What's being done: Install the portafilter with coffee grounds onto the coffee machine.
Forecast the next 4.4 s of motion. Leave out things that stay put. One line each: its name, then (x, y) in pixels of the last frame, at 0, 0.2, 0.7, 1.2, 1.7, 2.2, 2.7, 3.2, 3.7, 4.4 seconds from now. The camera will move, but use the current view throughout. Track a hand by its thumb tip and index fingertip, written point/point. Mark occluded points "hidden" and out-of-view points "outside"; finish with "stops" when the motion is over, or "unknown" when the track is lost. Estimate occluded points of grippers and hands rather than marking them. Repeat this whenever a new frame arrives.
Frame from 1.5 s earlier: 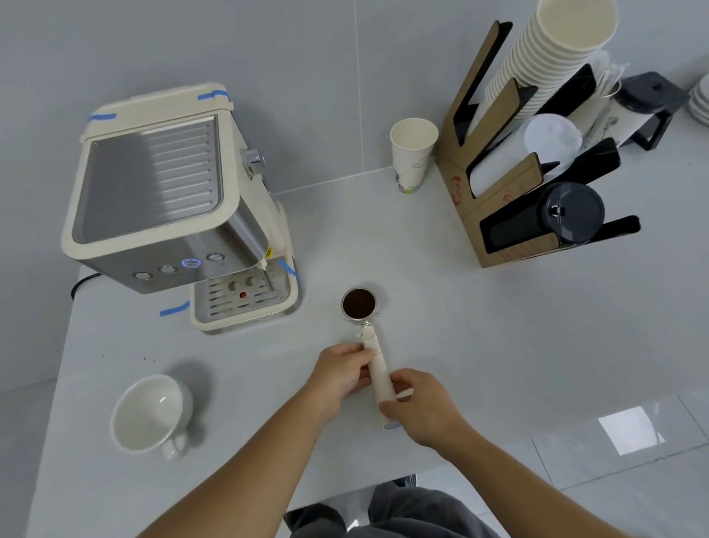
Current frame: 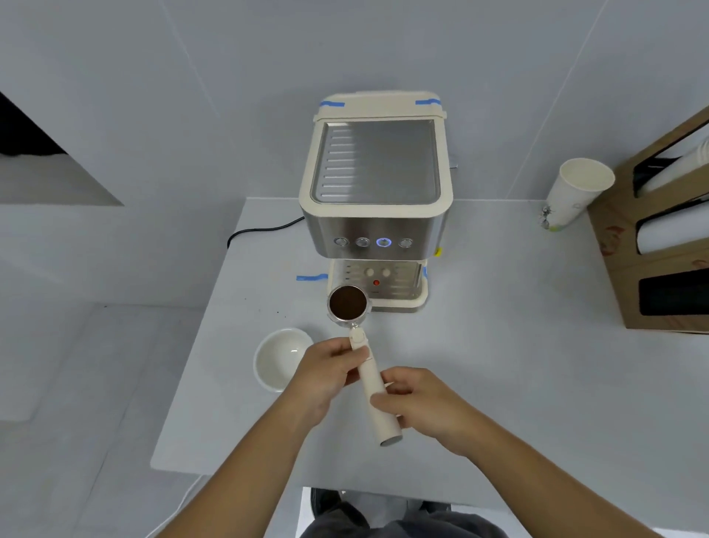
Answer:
portafilter with cream handle: (366, 362) (363, 355) (364, 359) (371, 338) (371, 317) (374, 297) (366, 279) (348, 272) (337, 270) (313, 256)
left hand: (367, 349)/(371, 349) (365, 344)/(369, 342) (366, 345)/(370, 343) (334, 291)/(340, 279) (378, 185)/(375, 172) (398, 187)/(407, 149) (400, 184)/(407, 148) (399, 174)/(407, 149) stops
right hand: (372, 399)/(368, 385) (364, 395)/(361, 382) (361, 399)/(354, 383) (363, 374)/(362, 356) (362, 347)/(360, 330) (364, 326)/(361, 308) (351, 305)/(347, 288) (326, 284)/(336, 271) (309, 278)/(324, 266) (290, 252)/(312, 242)

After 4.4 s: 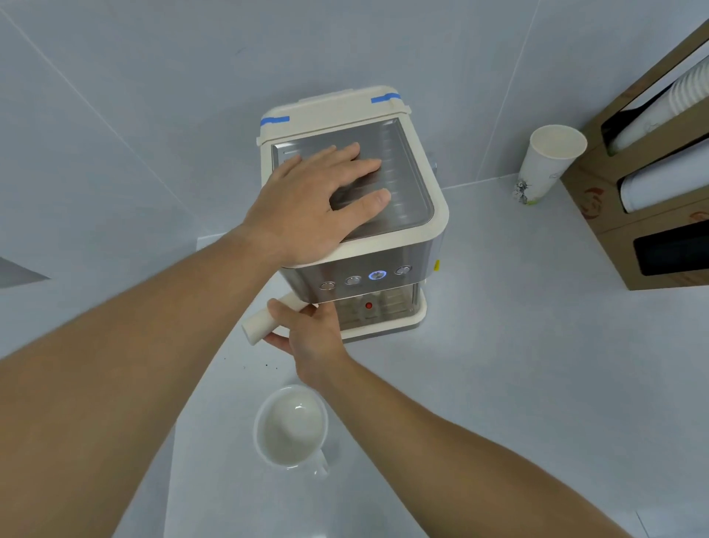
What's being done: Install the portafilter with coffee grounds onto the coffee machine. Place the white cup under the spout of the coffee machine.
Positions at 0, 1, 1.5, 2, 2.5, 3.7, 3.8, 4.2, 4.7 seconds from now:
portafilter with cream handle: (295, 303) (339, 315) (357, 317) (367, 318) stops
left hand: (383, 191)/(380, 157) (385, 201)/(378, 156) (383, 204)/(380, 158) (382, 208)/(380, 159) (382, 208)/(379, 159) (299, 296)/(314, 286) (277, 324)/(294, 323) (232, 451)/(248, 449) (250, 475)/(260, 471)
right hand: (267, 304)/(288, 283) (318, 325)/(320, 321) (330, 353)/(336, 326) (349, 359)/(344, 326) (350, 358)/(348, 330) (410, 377)/(397, 369) (416, 380)/(401, 374) (391, 435)/(380, 432) (330, 435)/(333, 428)

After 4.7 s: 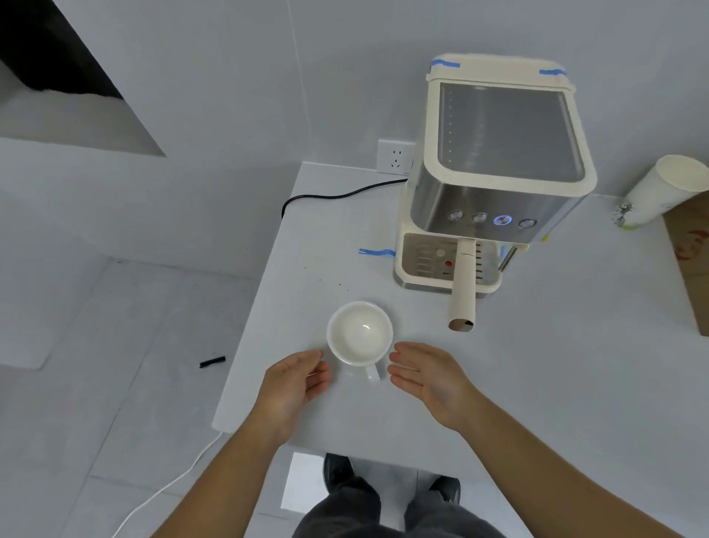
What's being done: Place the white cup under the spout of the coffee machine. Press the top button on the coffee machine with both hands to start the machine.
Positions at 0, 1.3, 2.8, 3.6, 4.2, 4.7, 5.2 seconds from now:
white ceramic cup: (360, 334) (420, 342) (449, 258) (448, 257) (451, 252) (454, 249) (464, 246)
left hand: (319, 357)/(327, 358) (393, 350)/(399, 342) (425, 248)/(429, 252) (434, 288)/(428, 289) (431, 274)/(429, 277) (431, 271)/(430, 274) (413, 284)/(418, 286)
right hand: (397, 350)/(394, 349) (450, 353)/(445, 340) (471, 287)/(471, 266) (472, 283)/(471, 265) (484, 266)/(472, 264) (487, 266)/(473, 265) (523, 277)/(500, 266)

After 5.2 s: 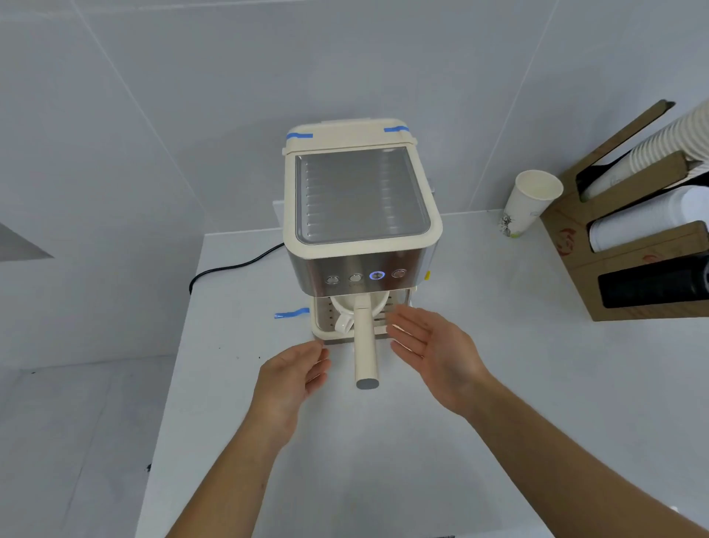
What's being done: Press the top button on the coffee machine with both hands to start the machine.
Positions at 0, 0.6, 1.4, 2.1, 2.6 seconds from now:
left hand: (317, 348)/(324, 348) (301, 264)/(307, 250) (344, 247)/(341, 201) (334, 239)/(342, 201) (335, 239)/(340, 200)
right hand: (414, 318)/(394, 310) (415, 239)/(397, 201) (376, 268)/(366, 219) (375, 270)/(369, 219) (380, 244)/(368, 220)

